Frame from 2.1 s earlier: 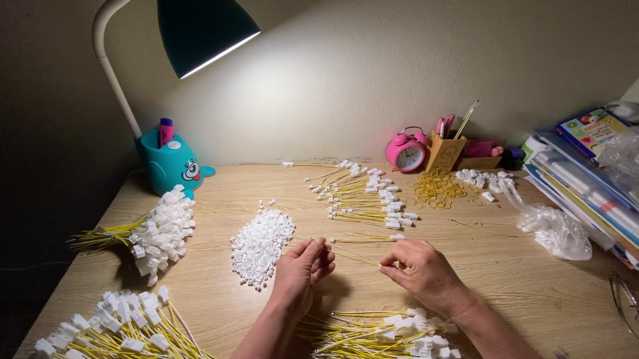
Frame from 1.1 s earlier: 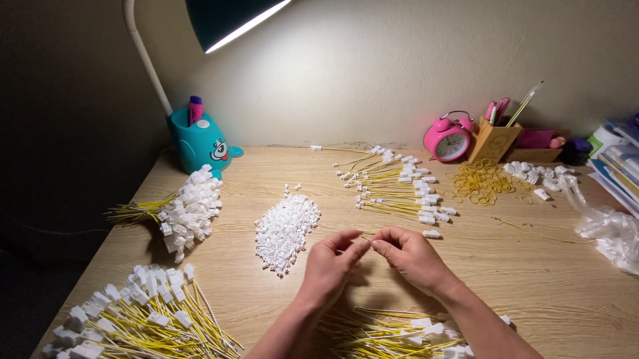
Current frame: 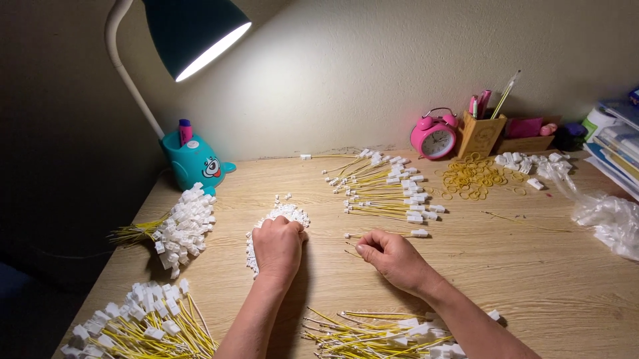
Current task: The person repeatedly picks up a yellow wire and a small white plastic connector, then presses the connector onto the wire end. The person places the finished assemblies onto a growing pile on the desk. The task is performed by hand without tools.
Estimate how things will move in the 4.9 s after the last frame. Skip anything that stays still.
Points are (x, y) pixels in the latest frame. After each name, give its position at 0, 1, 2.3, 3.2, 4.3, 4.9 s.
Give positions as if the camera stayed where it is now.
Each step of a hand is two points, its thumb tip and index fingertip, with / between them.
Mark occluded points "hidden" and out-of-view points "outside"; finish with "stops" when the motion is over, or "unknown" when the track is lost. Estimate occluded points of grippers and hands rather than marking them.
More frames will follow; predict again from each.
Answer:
small white plastic connector: hidden (335, 239) (344, 247) (350, 253) (346, 250) (345, 247)
left hand: (302, 236)/(299, 233) (336, 239)/(341, 230) (344, 248)/(343, 238) (347, 253)/(345, 241) (342, 250)/(339, 238) (340, 248)/(336, 236)
right hand: (360, 248)/(357, 249) (356, 246)/(355, 253) (360, 248)/(362, 259) (362, 253)/(366, 260) (353, 261)/(355, 259) (355, 254)/(360, 259)

